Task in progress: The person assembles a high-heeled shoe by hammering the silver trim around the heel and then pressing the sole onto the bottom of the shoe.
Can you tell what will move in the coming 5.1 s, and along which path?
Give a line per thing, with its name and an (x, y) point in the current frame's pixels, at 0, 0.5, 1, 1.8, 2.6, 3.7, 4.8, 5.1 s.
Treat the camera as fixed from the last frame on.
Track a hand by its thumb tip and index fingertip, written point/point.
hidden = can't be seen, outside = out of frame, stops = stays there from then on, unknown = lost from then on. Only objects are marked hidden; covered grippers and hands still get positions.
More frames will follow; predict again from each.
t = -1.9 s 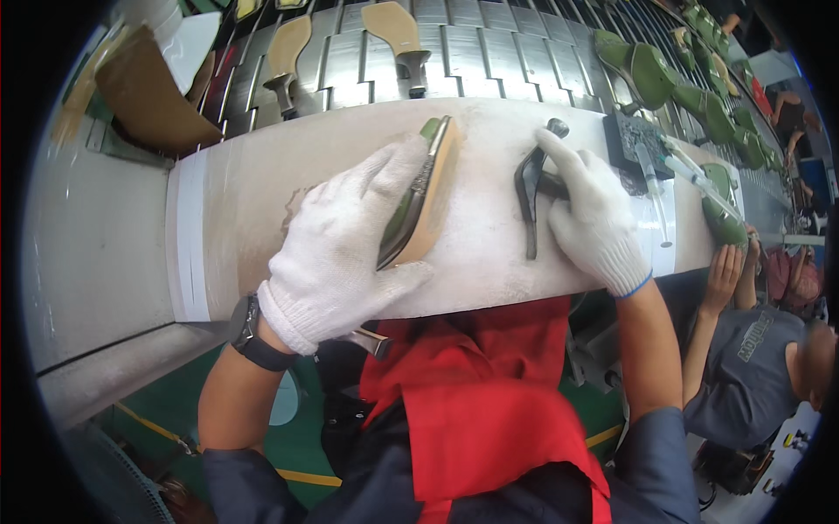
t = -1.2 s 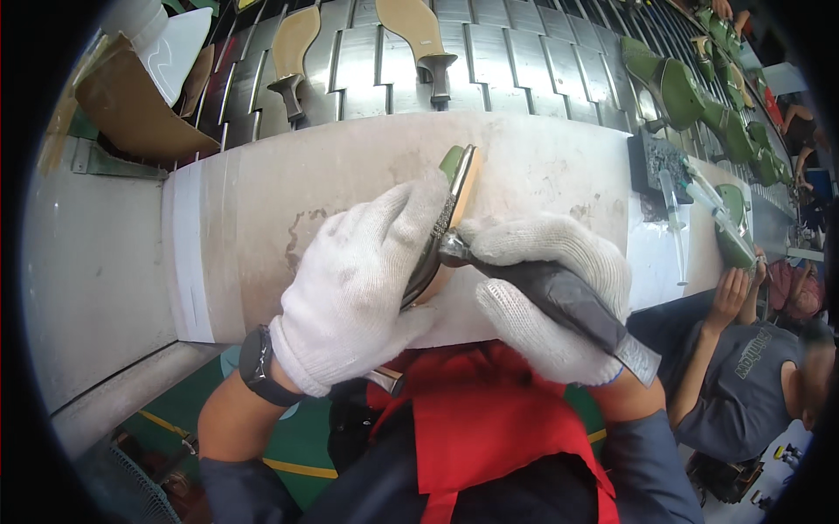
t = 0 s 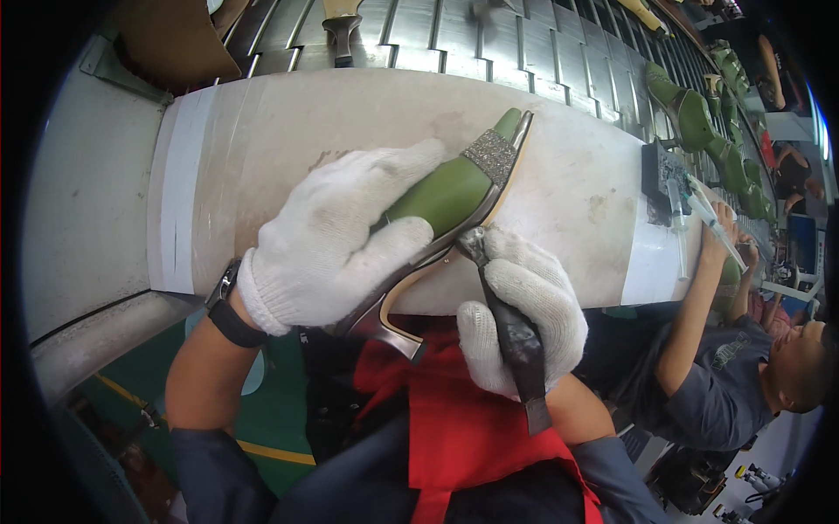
cobbler's hammer: (514, 327) (486, 343) (483, 361) (585, 99) (709, 394) (544, 306) (541, 406) (581, 376)
silver high-heeled shoe on green last: (439, 216) (429, 220) (440, 210) (447, 196) (597, 246) (388, 228) (389, 213) (390, 219)
left hand: (403, 227)/(428, 145) (401, 224)/(419, 154) (411, 206)/(420, 147) (485, 198)/(443, 127) (605, 257)/(692, 158) (456, 290)/(424, 250) (434, 274)/(447, 247) (427, 277)/(432, 263)
right hand: (458, 301)/(489, 265) (432, 327)/(454, 288) (421, 327)/(434, 304) (553, 67)/(523, 75) (664, 426)/(698, 326) (505, 300)/(483, 279) (491, 408)/(492, 378) (508, 377)/(523, 323)

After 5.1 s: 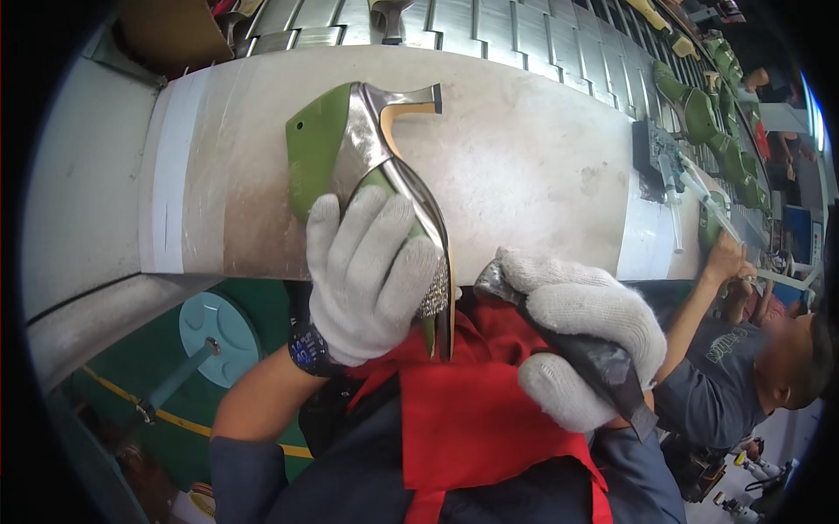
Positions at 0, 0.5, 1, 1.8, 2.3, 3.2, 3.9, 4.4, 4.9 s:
cobbler's hammer: (587, 356) (586, 256) (532, 134) (488, 83) (526, 129) (536, 184) (544, 155) stops
silver high-heeled shoe on green last: (387, 190) (396, 208) (388, 217) (380, 219) (373, 195) (367, 177) (422, 154) (608, 28) (610, 39)
left hand: (425, 253)/(429, 235) (439, 282)/(444, 250) (447, 279)/(446, 267) (442, 272)/(433, 272) (425, 260)/(423, 235) (448, 288)/(387, 218) (304, 184)/(296, 150) (349, 199)/(341, 152) (378, 162)/(369, 100)
right hand: (508, 358)/(525, 296) (513, 289)/(505, 238) (485, 175)/(473, 155) (421, 109)/(410, 100) (463, 156)/(448, 154) (500, 172)/(483, 143) (580, 202)/(511, 154) (627, 13)/(643, 12) (471, 49)/(470, 48)

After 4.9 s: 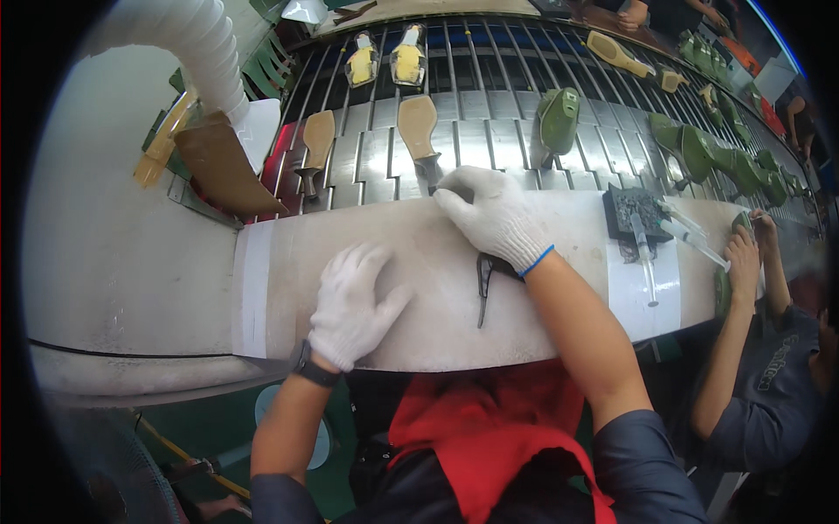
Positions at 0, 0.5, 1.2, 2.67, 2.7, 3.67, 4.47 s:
silver shoe upper on green last: (408, 59) (408, 59) (396, 52) (330, 288) (322, 290) (290, 297) (318, 311)
tan sole with heel: (419, 134) (426, 116) (486, 145) (532, 183) (525, 180) (440, 232) (475, 249)
left hand: (399, 287)/(385, 244) (442, 142)/(427, 133) (421, 67)/(369, 53) (332, 325)/(275, 295) (328, 323)/(273, 293) (332, 323)/(294, 304) (336, 338)/(284, 311)
right hand: (441, 192)/(446, 187) (454, 156)/(472, 140) (438, 192)/(449, 170) (474, 250)/(477, 231) (481, 254)/(481, 242) (475, 262)/(472, 275) (524, 306)/(522, 285)

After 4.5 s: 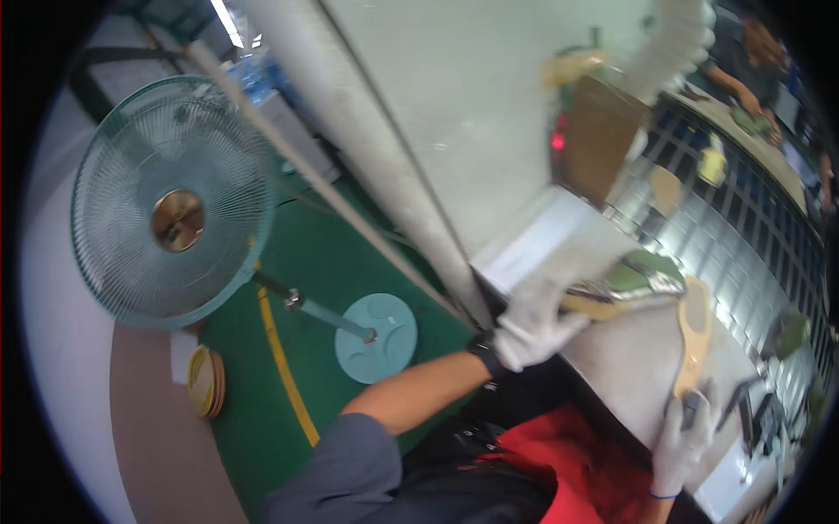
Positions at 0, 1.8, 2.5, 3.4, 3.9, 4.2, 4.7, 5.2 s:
silver shoe upper on green last: (623, 288) (695, 372) (706, 359) (693, 348) (669, 349) (667, 346) (669, 338) (659, 308)
tan sole with heel: (694, 341) (652, 457) (653, 410) (661, 413) (695, 385) (698, 371) (619, 405) (575, 372)
left hand: (585, 315)/(578, 266) (705, 362)/(729, 326) (645, 454)/(711, 347) (696, 326)/(709, 352) (722, 280)/(740, 287) (709, 317)/(735, 280) (636, 350)/(637, 338) (601, 317)/(583, 291)
right hand: (686, 401)/(695, 388) (639, 473)/(625, 449) (628, 442)/(619, 416) (646, 432)/(623, 416) (712, 384)/(678, 368) (704, 380)/(677, 365) (589, 438)/(594, 430) (547, 408)/(565, 391)

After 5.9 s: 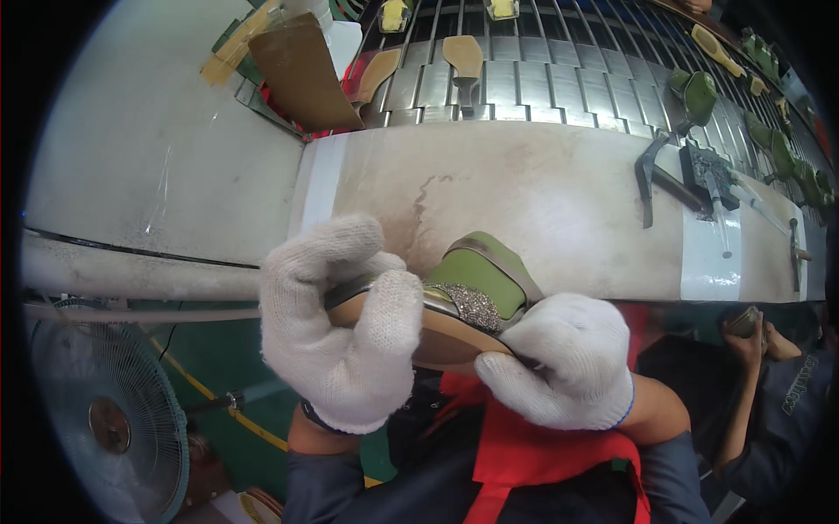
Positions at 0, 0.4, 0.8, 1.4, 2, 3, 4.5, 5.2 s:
silver shoe upper on green last: (469, 288) (555, 233) (541, 248) (504, 246) (495, 239) (515, 241) (489, 196) (493, 200)
tan sole with heel: (439, 341) (580, 280) (531, 278) (512, 296) (502, 293) (545, 244) (501, 231) (500, 233)
left hand: (397, 279)/(348, 223) (441, 173)/(475, 162) (486, 175)/(496, 163) (428, 152)/(533, 184) (448, 142)/(532, 172) (541, 123)/(555, 129) (472, 237)/(452, 192) (471, 233)/(466, 167)
right hand: (482, 361)/(506, 344) (652, 232)/(635, 141) (594, 304)/(610, 261) (535, 285)/(514, 237) (523, 256)/(502, 215) (517, 181)/(534, 170) (524, 218)/(520, 194) (518, 229)/(524, 207)

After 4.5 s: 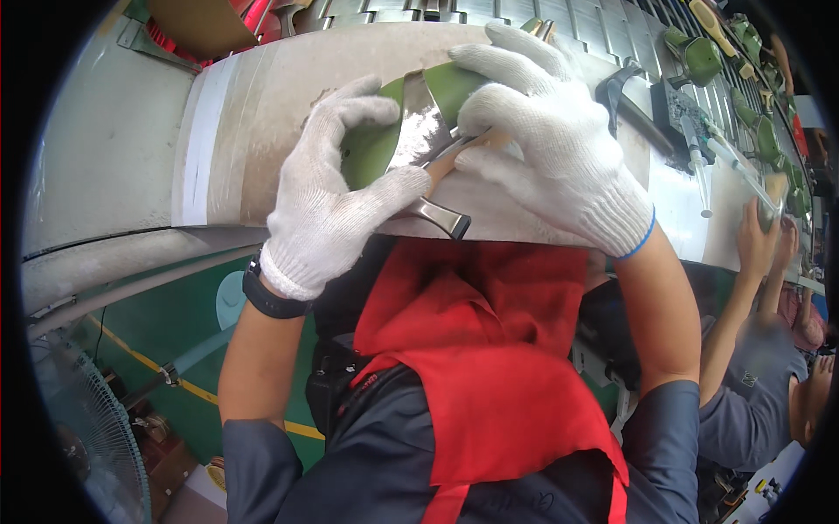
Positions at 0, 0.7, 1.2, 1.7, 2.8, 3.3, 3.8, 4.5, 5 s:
cobbler's hammer: (620, 101) (620, 101) (620, 101) (620, 101) (616, 181) (628, 124) (599, 192) (525, 248) (478, 270)
silver shoe upper on green last: (433, 115) (437, 121) (438, 116) (461, 100) (472, 149) (488, 137) (485, 141) (462, 138) (452, 134)
tan sole with heel: (448, 162) (447, 166) (452, 162) (462, 156) (503, 161) (511, 142) (510, 127) (489, 152) (472, 156)
left hand: (407, 171)/(379, 110) (406, 164)/(402, 76) (408, 170)/(410, 85) (411, 172)/(418, 74) (457, 188)/(496, 64) (458, 188)/(503, 70) (465, 184)/(497, 63) (428, 192)/(464, 71) (419, 150)/(449, 82)
right hand: (480, 145)/(479, 114) (471, 160)/(482, 132) (473, 165)/(482, 130) (511, 118)/(535, 47) (579, 161)/(585, 112) (560, 105)/(554, 78) (535, 166)/(535, 120) (481, 229)/(511, 184) (430, 244)/(442, 196)

